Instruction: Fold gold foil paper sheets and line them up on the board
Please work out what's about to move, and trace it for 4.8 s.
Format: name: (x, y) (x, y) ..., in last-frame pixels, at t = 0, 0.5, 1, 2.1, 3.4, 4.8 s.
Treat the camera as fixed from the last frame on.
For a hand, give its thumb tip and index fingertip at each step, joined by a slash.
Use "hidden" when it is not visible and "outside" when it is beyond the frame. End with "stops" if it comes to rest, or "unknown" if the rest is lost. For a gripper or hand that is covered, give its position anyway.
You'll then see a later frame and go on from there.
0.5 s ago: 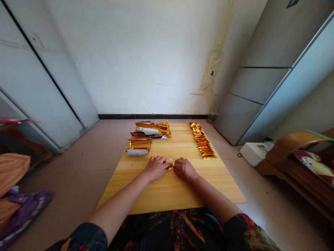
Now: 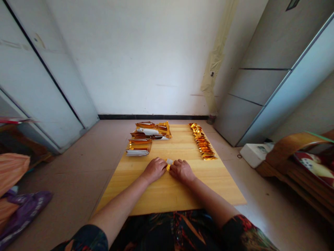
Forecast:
left hand: (166, 168)/(167, 167) (164, 168)/(168, 165) (166, 170)/(166, 168) (162, 164)/(166, 163) (164, 159)/(165, 158) (164, 160)/(167, 162)
right hand: (171, 171)/(173, 170) (173, 166)/(176, 168) (172, 169)/(174, 171) (175, 163)/(176, 164) (176, 160)/(176, 161) (177, 161)/(178, 160)

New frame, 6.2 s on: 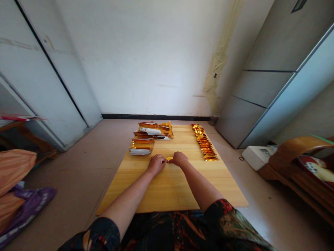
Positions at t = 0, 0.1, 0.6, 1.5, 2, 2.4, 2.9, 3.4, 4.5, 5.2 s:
folded gold foil paper: (170, 160) (169, 160) (170, 160) (171, 160) (172, 159) (169, 160) (168, 159) (168, 160) (172, 160) (176, 159)
right hand: (169, 163)/(173, 158) (168, 163)/(173, 157) (172, 164)/(174, 158) (179, 164)/(178, 162) (178, 159)/(177, 156) (173, 162)/(172, 161) (172, 163)/(171, 160) (167, 162)/(171, 157) (176, 163)/(177, 159) (182, 163)/(182, 161)

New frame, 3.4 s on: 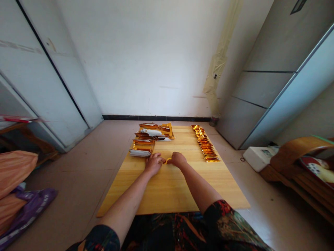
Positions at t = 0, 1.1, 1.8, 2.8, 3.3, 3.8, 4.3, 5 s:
folded gold foil paper: (169, 161) (172, 161) (177, 161) (175, 161) (172, 158) stops
left hand: (160, 162)/(165, 161) (162, 162)/(165, 160) (170, 163)/(173, 161) (170, 162)/(170, 165) (166, 158)/(166, 155) (169, 159)/(169, 164) stops
right hand: (167, 163)/(171, 159) (176, 164)/(177, 160) (183, 165)/(182, 162) (180, 164)/(179, 162) (177, 160)/(176, 162) stops

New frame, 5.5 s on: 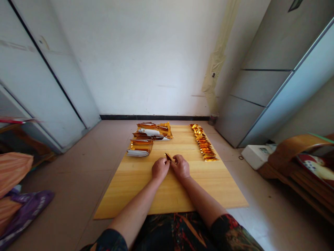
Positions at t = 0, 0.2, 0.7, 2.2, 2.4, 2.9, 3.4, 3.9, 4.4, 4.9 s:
folded gold foil paper: (169, 158) (169, 158) (170, 161) (178, 161) (192, 164) (212, 163) stops
right hand: (173, 161)/(173, 160) (173, 160)/(172, 161) (175, 159)/(173, 161) (186, 160)/(184, 163) (199, 162)/(198, 166) (220, 164)/(219, 166) (220, 163)/(219, 165) (218, 161)/(217, 163) (215, 162)/(215, 162) (218, 167)/(215, 162)

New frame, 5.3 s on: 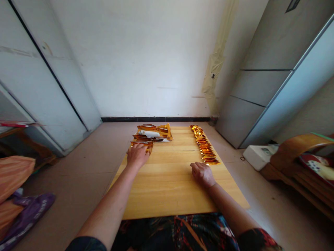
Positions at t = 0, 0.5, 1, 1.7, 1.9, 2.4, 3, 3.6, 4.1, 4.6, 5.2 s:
gold foil sheet with white back: hidden (141, 157) (142, 152) (146, 144) (157, 164) (161, 172) (170, 171) (171, 171) (171, 166) stops
left hand: (147, 153)/(148, 152) (136, 156)/(138, 157) (136, 151)/(138, 152) (144, 140)/(143, 138) (155, 152)/(155, 149) (156, 159)/(161, 156) (167, 172)/(172, 168) (176, 191)/(174, 173) (169, 177)/(173, 172) (167, 168)/(168, 164) (165, 169)/(168, 156)
right hand: (195, 168)/(192, 169) (169, 167)/(169, 167) (170, 166)/(169, 167) (170, 162)/(169, 159) (181, 147)/(173, 146) (170, 178)/(165, 169) (177, 176)/(173, 171) (180, 175)/(176, 172) (182, 178)/(176, 166) (177, 165)/(176, 163) (178, 165)/(176, 160)

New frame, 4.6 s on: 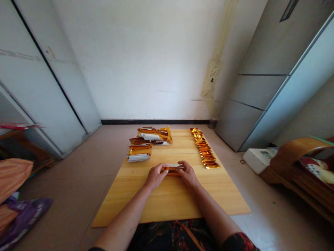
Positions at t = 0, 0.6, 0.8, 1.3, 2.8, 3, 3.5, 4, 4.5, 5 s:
left hand: (167, 171)/(168, 168) (165, 173)/(168, 159) (164, 172)/(168, 166) (163, 170)/(166, 168) (162, 170)/(163, 171) (163, 170)/(164, 172) (166, 171)/(168, 171) stops
right hand: (177, 169)/(176, 166) (178, 168)/(175, 163) (176, 166)/(177, 161) (179, 165)/(176, 163) (178, 162)/(177, 161) (178, 161)/(177, 162) (177, 162)/(178, 161) (171, 171)/(175, 161) (171, 173)/(177, 159) (177, 172)/(179, 159)

